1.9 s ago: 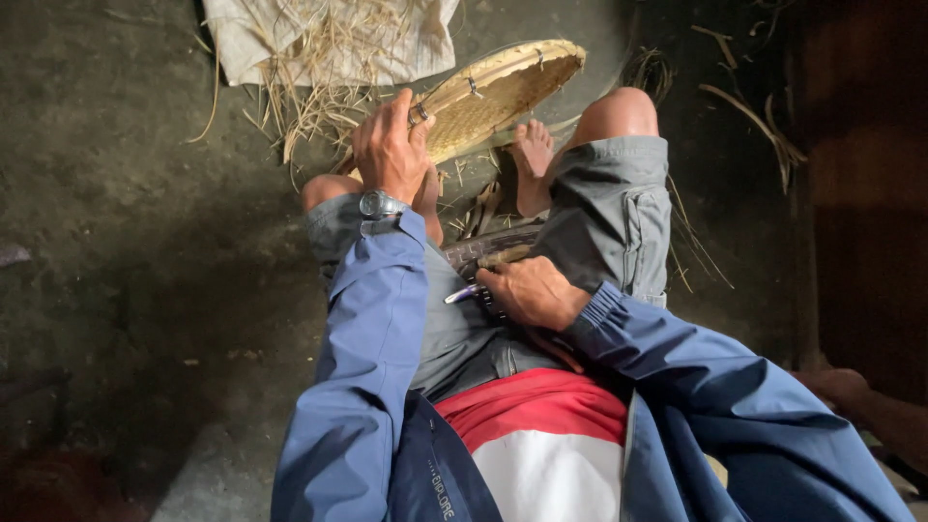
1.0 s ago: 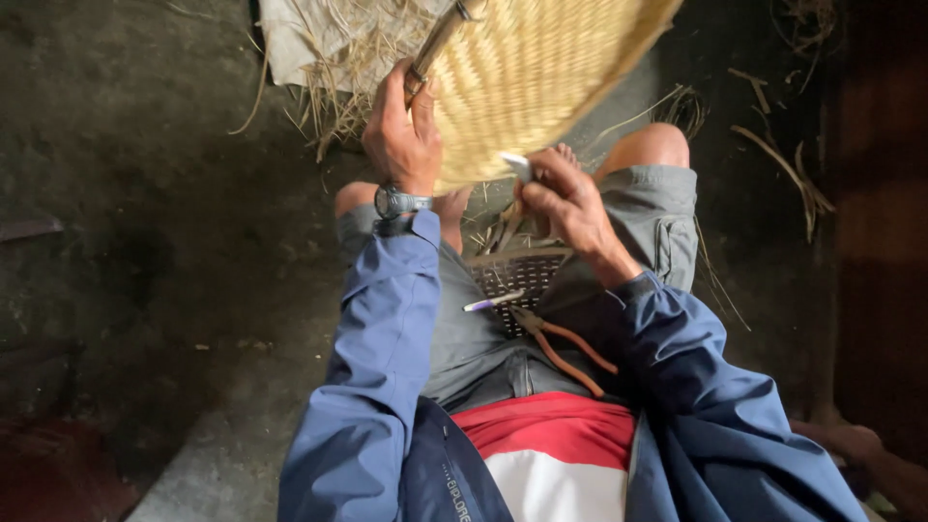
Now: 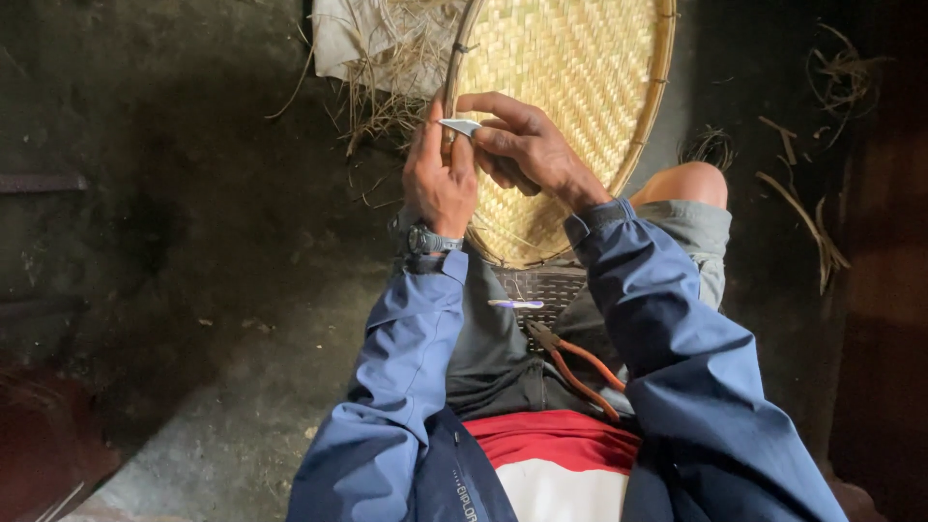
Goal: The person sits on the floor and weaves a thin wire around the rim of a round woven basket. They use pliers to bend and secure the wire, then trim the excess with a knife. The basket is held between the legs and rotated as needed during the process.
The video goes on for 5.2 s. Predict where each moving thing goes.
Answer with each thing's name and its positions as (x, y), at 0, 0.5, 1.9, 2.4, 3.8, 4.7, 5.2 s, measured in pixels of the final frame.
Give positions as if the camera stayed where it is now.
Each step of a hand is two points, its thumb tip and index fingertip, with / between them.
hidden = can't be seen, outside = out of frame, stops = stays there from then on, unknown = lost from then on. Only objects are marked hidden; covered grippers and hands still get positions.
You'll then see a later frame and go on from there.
round woven bamboo basket: (566, 90) (553, 88) (550, 90) (549, 92) (545, 91) (564, 89) (562, 92)
small knife with wooden handle: (478, 132) (491, 135) (490, 141) (495, 143) (496, 139) (486, 134) (486, 132)
left hand: (459, 136)/(436, 98) (473, 134)/(449, 98) (471, 148)/(451, 107) (473, 148)/(457, 108) (479, 151)/(463, 111) (475, 140)/(460, 104) (474, 140)/(459, 104)
right hand: (480, 134)/(457, 110) (489, 131)/(468, 113) (488, 137)/(469, 124) (494, 137)/(471, 121) (494, 135)/(480, 131) (490, 134)/(475, 118) (490, 132)/(473, 116)

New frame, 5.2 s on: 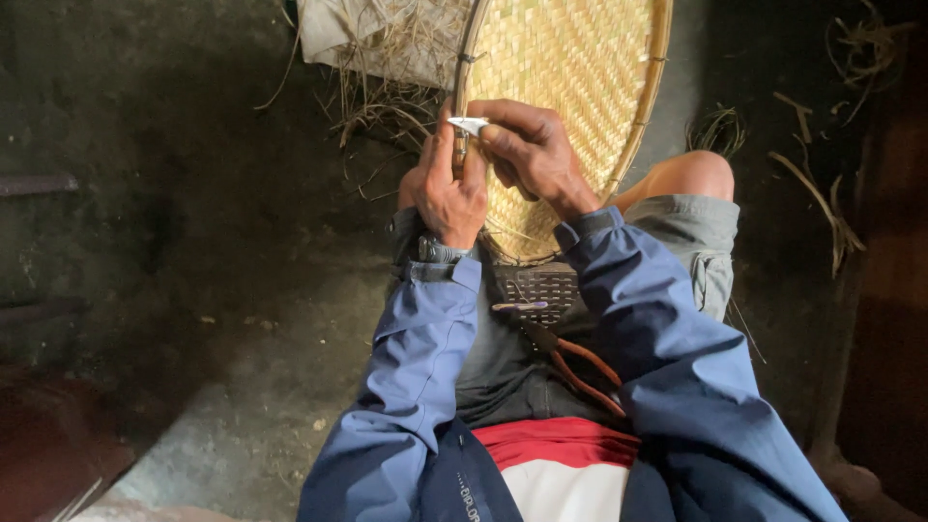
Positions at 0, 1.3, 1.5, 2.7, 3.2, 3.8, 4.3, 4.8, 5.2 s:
small knife with wooden handle: (483, 129) (477, 131) (482, 134) (464, 116) (481, 131) (476, 119) (484, 117) (475, 110) (484, 122)
left hand: (470, 141)/(452, 104) (469, 146)/(448, 110) (470, 146)/(447, 109) (463, 162)/(447, 116) (470, 155)/(446, 99) (466, 166)/(450, 105) stops
right hand: (487, 130)/(469, 112) (477, 125)/(466, 126) (483, 129)/(466, 121) (466, 104)/(466, 117) (484, 121)/(474, 130) (481, 115)/(468, 109) (485, 115)/(470, 110) (479, 110)/(467, 110) (488, 119)/(472, 114)

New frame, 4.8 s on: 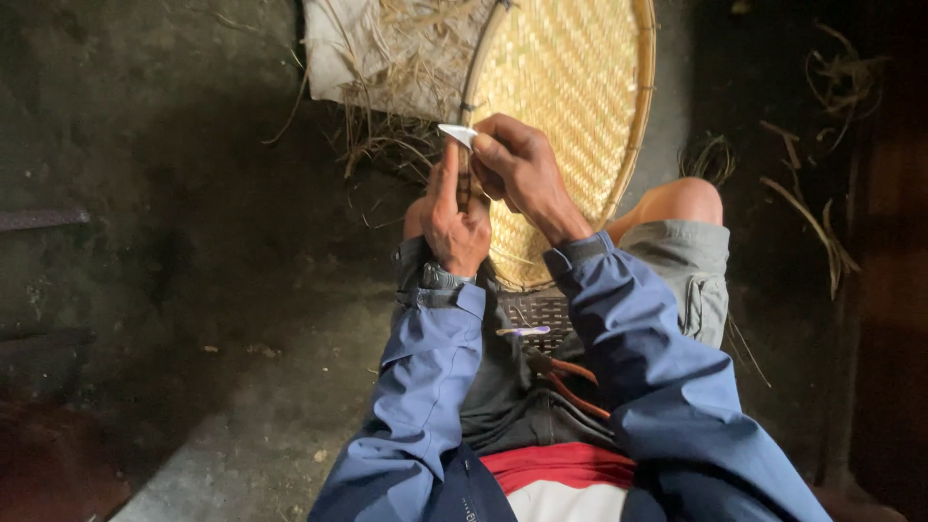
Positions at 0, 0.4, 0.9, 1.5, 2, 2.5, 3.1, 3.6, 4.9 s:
round woven bamboo basket: (560, 109) (565, 114) (566, 112) (566, 114) (569, 114) (566, 119) (573, 116) stops
small knife with wooden handle: (473, 139) (481, 149) (483, 148) (476, 138) (485, 144) (473, 141) (494, 138) (491, 136) (492, 144)
left hand: (468, 188)/(457, 134) (472, 189)/(458, 129) (472, 189)/(458, 134) (474, 183)/(459, 133) (473, 196)/(460, 138) (473, 190)/(455, 139) (471, 202)/(456, 140) stops
right hand: (476, 139)/(466, 139) (485, 147)/(470, 143) (486, 145)/(473, 143) (479, 138)/(469, 144) (488, 141)/(474, 136) (479, 138)/(466, 141) (490, 148)/(490, 164) (494, 152)/(490, 159) (488, 164)/(500, 169)

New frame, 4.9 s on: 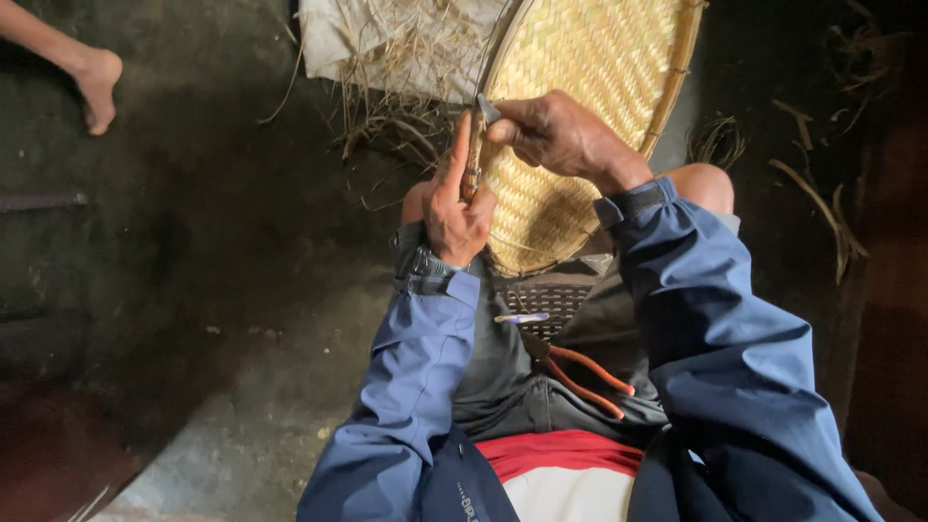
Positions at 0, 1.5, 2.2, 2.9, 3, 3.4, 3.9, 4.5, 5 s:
round woven bamboo basket: (583, 93) (590, 94) (600, 85) (600, 96) (601, 93) (599, 98) (601, 95) (608, 94) (580, 97)
small knife with wooden handle: (494, 117) (492, 124) (509, 127) (509, 112) (509, 110) (507, 123) (510, 119) (503, 123) (581, 152)
left hand: (469, 180)/(462, 122) (478, 184)/(464, 127) (480, 181)/(469, 107) (494, 185)/(491, 122) (493, 184)/(491, 121) (494, 180)/(495, 121) (489, 179)/(491, 119) (490, 183)/(498, 134) (498, 179)/(495, 119)
right hand: (490, 139)/(503, 145) (486, 146)/(492, 162) (502, 140)/(525, 167) (509, 123)/(513, 117) (509, 128)/(505, 116) (510, 135)/(508, 135) (504, 145)/(529, 153) (491, 148)/(536, 168) (550, 174)/(545, 161)

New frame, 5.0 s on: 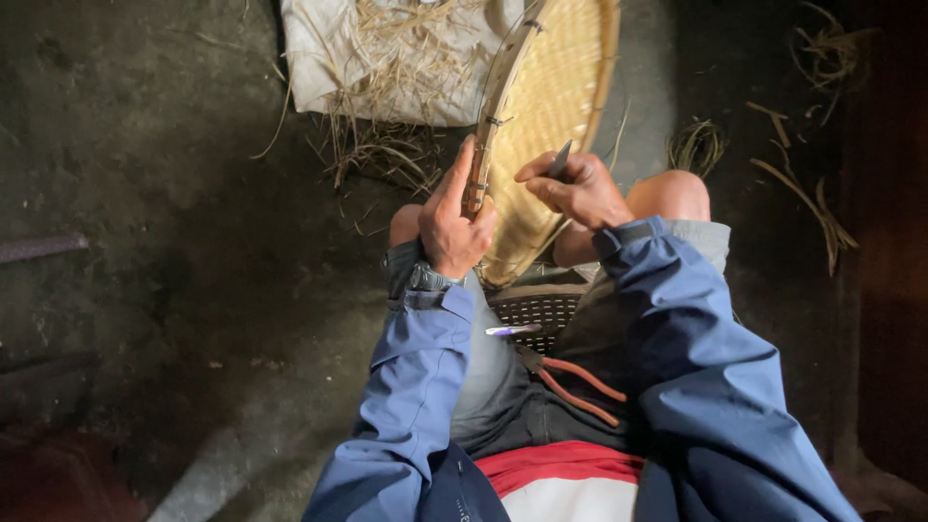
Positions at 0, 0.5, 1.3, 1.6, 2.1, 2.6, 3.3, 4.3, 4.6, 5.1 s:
round woven bamboo basket: (548, 116) (545, 130) (590, 152) (614, 145) (499, 161) (482, 188) (480, 201) (496, 188) (493, 190) (489, 195)
small knife with wooden handle: (557, 167) (549, 162) (591, 154) (610, 158) (547, 207) (516, 273) (511, 238) (513, 232) (521, 259) (539, 315)
left hand: (478, 197)/(471, 142) (496, 207)/(503, 154) (513, 207)/(518, 168) (522, 207)/(512, 159) (477, 208)/(472, 208) (457, 193)/(467, 209) (477, 204)/(486, 214) (479, 189)/(500, 195) (475, 191)/(488, 204) (463, 191)/(476, 206)
right hand: (529, 190)/(524, 178) (510, 176)/(512, 169) (563, 143)/(562, 142) (570, 147)/(582, 135) (540, 180)/(553, 191) (517, 258)/(516, 233) (519, 226)/(516, 219) (516, 210)/(515, 206) (535, 249)/(531, 230) (549, 341)/(552, 333)

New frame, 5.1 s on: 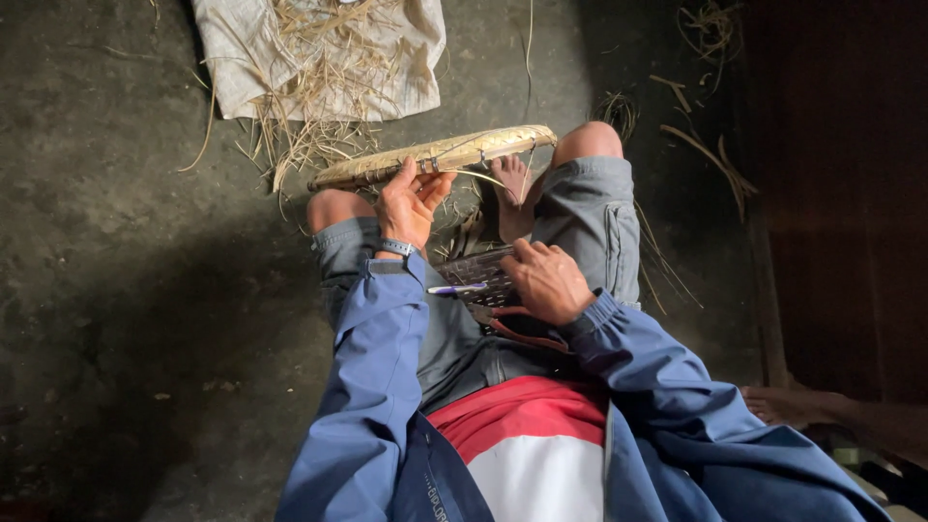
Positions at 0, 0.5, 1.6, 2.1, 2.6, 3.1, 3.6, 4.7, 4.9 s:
small knife with wooden handle: (496, 260) (500, 258) hidden hidden hidden (506, 295) stops
purple and white pen: (457, 289) (457, 289) (457, 289) (457, 289) (457, 289) (457, 289) (455, 299) (535, 179) (531, 181)
long thin bamboo strip: (508, 188) (508, 188) (508, 188) (508, 188) (474, 179) (611, 134) (583, 142) (565, 141) (560, 133)
left hand: (410, 156)/(425, 171) (415, 158)/(431, 170) (407, 158)/(427, 172) (410, 160)/(433, 174) (400, 162)/(417, 178) (409, 166)/(429, 175) (415, 168)/(439, 182) (391, 164)/(415, 183) (391, 158)/(412, 181)
right hand: (508, 282)/(509, 275) (489, 314)/(507, 286) (501, 316)/(495, 293) (482, 276)/(495, 264) (470, 187)/(470, 175) (668, 133)/(670, 123) (480, 318)/(474, 301) (531, 202)/(531, 147) (521, 198)/(508, 164)

